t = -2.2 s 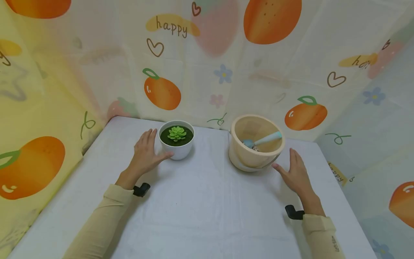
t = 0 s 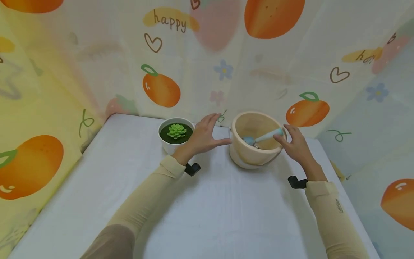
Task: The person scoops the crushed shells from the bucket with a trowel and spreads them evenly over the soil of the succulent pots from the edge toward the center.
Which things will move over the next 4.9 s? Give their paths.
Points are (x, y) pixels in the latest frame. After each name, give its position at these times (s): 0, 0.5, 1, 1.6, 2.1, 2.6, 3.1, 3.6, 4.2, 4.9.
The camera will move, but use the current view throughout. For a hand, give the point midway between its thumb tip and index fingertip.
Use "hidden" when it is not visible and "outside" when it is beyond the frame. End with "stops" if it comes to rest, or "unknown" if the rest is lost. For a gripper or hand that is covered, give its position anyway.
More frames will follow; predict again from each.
light blue trowel: (262, 138) (263, 137) (262, 136) (255, 130) (258, 127) (260, 133) (255, 129) stops
left hand: (221, 127) (233, 132) stops
right hand: (275, 130) (274, 131) (272, 129) (256, 122) (259, 120) (257, 124) (254, 119) (251, 120) stops

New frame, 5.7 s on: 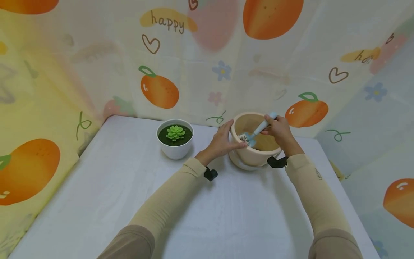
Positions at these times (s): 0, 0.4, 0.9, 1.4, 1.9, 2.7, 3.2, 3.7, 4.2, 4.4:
light blue trowel: (257, 130) (259, 129) (262, 126) (270, 125) (273, 124) (272, 124) (268, 121) (263, 119) (256, 118) (250, 118)
right hand: (260, 117) (265, 115) (273, 113) (283, 114) (288, 114) (287, 113) (285, 112) (280, 109) (273, 108) (268, 109)

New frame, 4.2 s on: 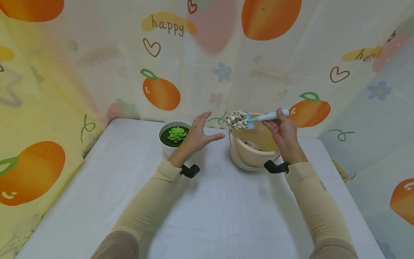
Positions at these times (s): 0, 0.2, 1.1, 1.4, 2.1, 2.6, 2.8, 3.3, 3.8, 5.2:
light blue trowel: (256, 119) (250, 119) (231, 116) (225, 116) (214, 117) (208, 118) (204, 119) (199, 120) (195, 123) (190, 125)
left hand: (213, 123) (209, 122) (195, 120) (189, 120) (178, 124) (170, 127) (168, 127) (165, 131) (166, 134) unknown
right hand: (273, 109) (268, 109) (248, 107) (242, 106) (230, 107) (224, 108) (221, 107) (214, 108) (209, 112) (202, 113)

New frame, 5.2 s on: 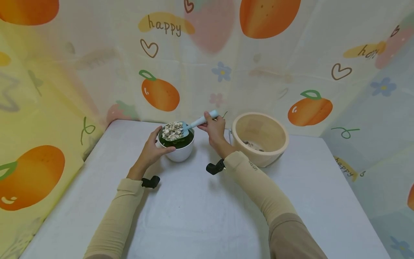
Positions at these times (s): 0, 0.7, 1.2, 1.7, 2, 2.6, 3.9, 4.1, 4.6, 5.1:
right hand: (201, 113) (199, 112) (198, 112) (194, 113) stops

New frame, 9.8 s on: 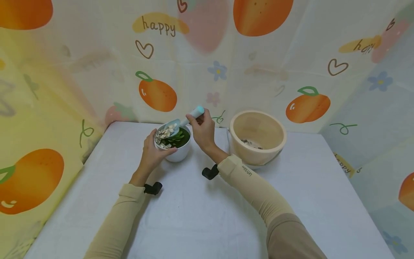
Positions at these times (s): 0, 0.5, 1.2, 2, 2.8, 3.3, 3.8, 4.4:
right hand: (186, 113) (185, 114) (187, 114) (183, 114) (179, 116) (180, 115) (180, 117) (175, 116)

